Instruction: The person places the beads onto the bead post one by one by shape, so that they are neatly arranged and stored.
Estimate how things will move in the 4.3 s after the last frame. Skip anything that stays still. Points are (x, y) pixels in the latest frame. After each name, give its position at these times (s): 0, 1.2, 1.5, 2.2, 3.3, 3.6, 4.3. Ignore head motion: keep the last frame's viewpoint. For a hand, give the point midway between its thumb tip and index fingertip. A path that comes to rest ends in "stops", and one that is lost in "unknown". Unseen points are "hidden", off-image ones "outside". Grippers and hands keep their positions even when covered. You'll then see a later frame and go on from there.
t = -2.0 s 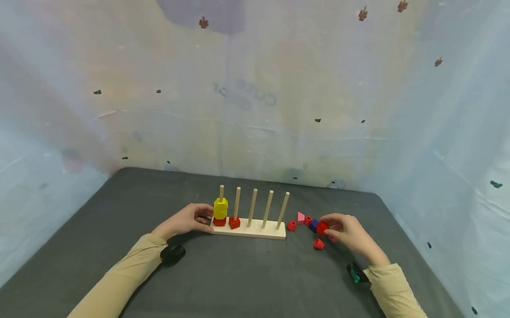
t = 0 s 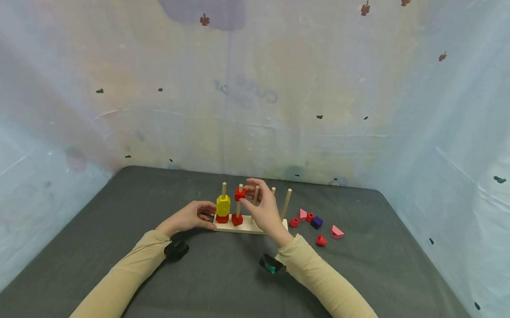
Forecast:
red square bead: (240, 193) (238, 213) stops
purple square bead: (317, 223) (317, 223) (317, 223) (317, 223) (318, 224) (318, 218) (294, 177)
right hand: (239, 191) (256, 215) (281, 216) (317, 212) (313, 225) (313, 219) (292, 179)

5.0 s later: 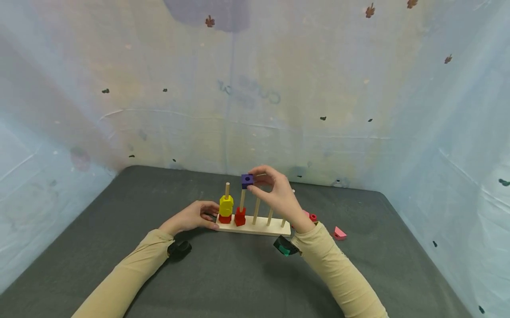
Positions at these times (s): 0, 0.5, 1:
purple square bead: (247, 180) (243, 189) (242, 205)
right hand: (245, 182) (241, 188) (243, 199)

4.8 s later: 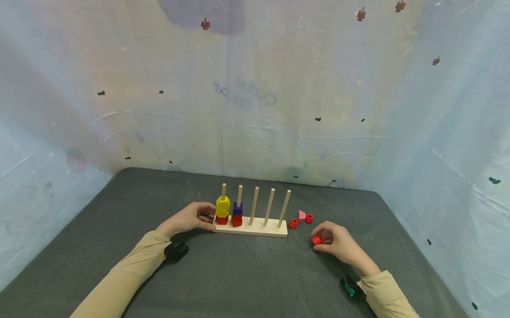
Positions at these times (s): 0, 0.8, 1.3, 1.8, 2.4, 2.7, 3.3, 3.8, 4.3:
red rounded bead: (316, 240) (304, 197) (270, 182) (258, 187) (253, 211) (251, 223) stops
right hand: (310, 244) (298, 200) (265, 184) (252, 188) (251, 208) (251, 214) (263, 217) (291, 223) (306, 212)

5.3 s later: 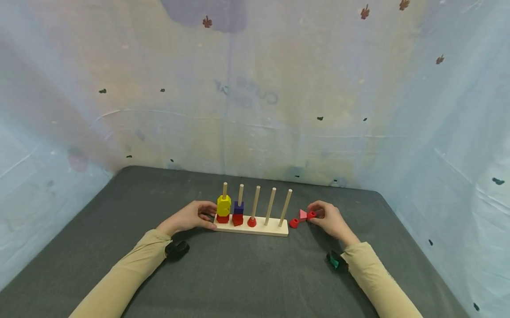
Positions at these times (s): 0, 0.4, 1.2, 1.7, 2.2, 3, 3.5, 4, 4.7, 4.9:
red rounded bead: (312, 215) (310, 191) (268, 179) (257, 185) (257, 197) (253, 218) stops
right hand: (307, 215) (305, 192) (264, 180) (253, 186) (253, 193) (261, 211) (285, 225) (294, 223) (290, 223) (290, 225)

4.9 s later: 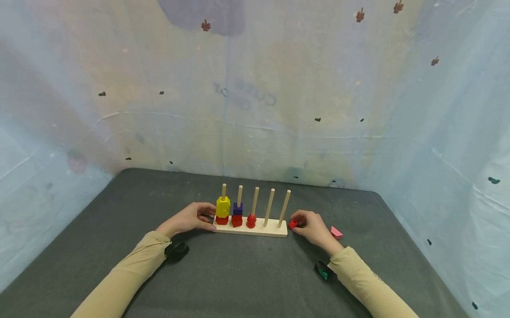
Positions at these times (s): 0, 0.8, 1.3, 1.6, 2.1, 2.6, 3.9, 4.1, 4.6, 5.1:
red rounded bead: (293, 224) (300, 184) (269, 178) (260, 184) (256, 196) (253, 213) stops
right hand: (289, 225) (296, 187) (265, 180) (255, 185) (252, 193) (256, 195) (323, 214) (326, 225) (330, 229) (331, 229)

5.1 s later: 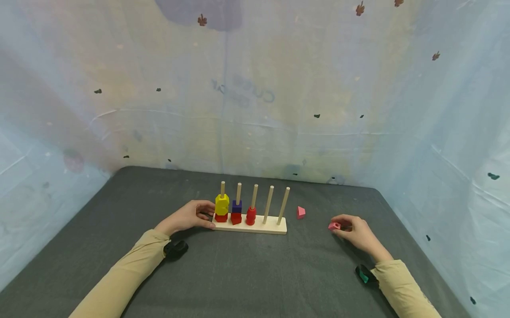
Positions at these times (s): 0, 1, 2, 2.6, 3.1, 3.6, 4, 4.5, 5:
pink half-round bead: (334, 226) (290, 178) (266, 209) (264, 221) stops
pink wedge bead: (301, 212) (301, 212) (301, 212) (301, 212) (301, 212) (300, 213) (298, 212) (297, 214) (302, 177)
right hand: (330, 226) (289, 179) (265, 211) (270, 215) (296, 205) (298, 207) (294, 210) (294, 215) (299, 179)

